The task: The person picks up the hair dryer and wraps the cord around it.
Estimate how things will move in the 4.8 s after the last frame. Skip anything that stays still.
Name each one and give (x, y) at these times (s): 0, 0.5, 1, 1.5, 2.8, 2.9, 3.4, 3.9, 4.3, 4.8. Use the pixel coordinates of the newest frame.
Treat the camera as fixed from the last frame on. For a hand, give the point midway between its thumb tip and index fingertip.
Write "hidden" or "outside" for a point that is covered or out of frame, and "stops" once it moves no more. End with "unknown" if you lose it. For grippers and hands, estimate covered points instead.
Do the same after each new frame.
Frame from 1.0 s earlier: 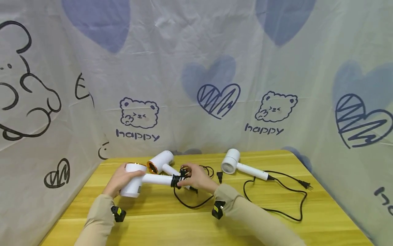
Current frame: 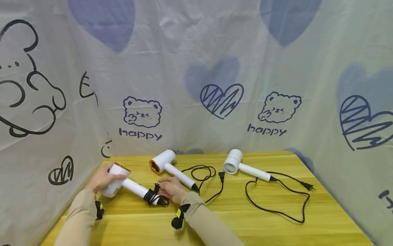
white hair dryer with black cord: (171, 169) (171, 169) (171, 169) (171, 169) (177, 173) (179, 172) (179, 173) (177, 167) (176, 161) (171, 160)
left hand: (126, 169) (125, 166) (128, 166) (131, 163) (165, 162) (166, 162) (166, 166) (165, 164) (162, 156) (159, 154)
right hand: (160, 180) (159, 183) (166, 181) (176, 182) (206, 173) (208, 172) (215, 183) (215, 160) (213, 153) (219, 151)

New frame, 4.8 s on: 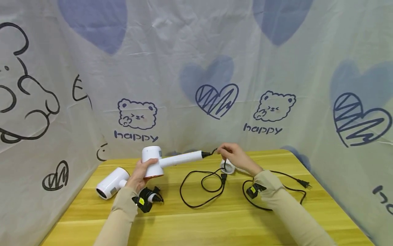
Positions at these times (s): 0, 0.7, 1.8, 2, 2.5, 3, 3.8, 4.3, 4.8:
white hair dryer with black cord: (166, 162) (168, 154) (174, 155) (172, 153) (175, 158) (173, 161) (170, 152) (172, 154) (174, 162)
left hand: (156, 156) (156, 148) (162, 150) (160, 148) (163, 148) (161, 152) (158, 148) (159, 149) (161, 150)
right hand: (215, 151) (209, 158) (207, 154) (207, 154) (209, 152) (210, 149) (211, 154) (208, 152) (206, 152)

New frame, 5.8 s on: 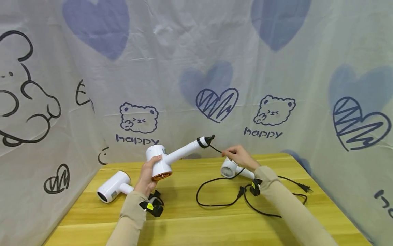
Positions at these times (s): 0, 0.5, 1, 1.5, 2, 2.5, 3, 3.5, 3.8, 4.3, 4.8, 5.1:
white hair dryer with black cord: (172, 158) (171, 155) (172, 157) (175, 157) (180, 161) (178, 165) (175, 164) (169, 155) (169, 155) (174, 160) (178, 161) (180, 165)
right hand: (219, 153) (216, 158) (214, 157) (213, 153) (211, 150) (213, 149) (216, 158) (219, 159) (218, 160) (216, 161) (216, 155) (214, 152)

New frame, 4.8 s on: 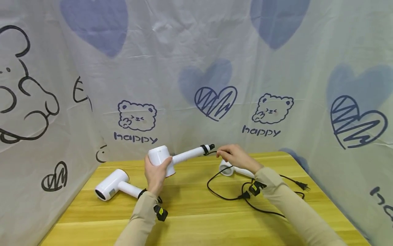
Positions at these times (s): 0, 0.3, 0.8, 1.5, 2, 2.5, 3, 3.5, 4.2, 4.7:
white hair dryer with black cord: (177, 159) (179, 163) (178, 166) (174, 160) (171, 153) (171, 155) (174, 155) (178, 160) (177, 166) (175, 160)

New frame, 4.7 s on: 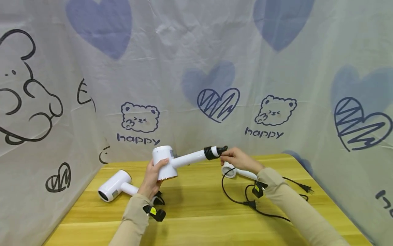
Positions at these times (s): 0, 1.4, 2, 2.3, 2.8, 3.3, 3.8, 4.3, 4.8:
white hair dryer with black cord: (178, 162) (173, 158) (176, 160) (182, 165) (186, 169) (184, 169) (178, 159) (174, 157) (173, 156)
left hand: (166, 155) (162, 156) (163, 157) (169, 158) (174, 158) (173, 158) (167, 155) (163, 156) (162, 154)
right hand: (218, 157) (213, 159) (212, 156) (213, 151) (214, 150) (220, 154) (218, 159) (214, 165) (213, 160)

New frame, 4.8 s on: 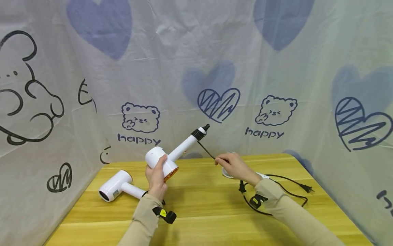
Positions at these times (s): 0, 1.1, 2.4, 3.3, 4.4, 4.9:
white hair dryer with black cord: (174, 156) (183, 163) (180, 166) (177, 158) (183, 159) (189, 166)
left hand: (162, 154) (171, 155) (170, 158) (168, 154) (170, 155) (176, 159)
right hand: (213, 160) (213, 150) (221, 151) (219, 163) (215, 157) (216, 151)

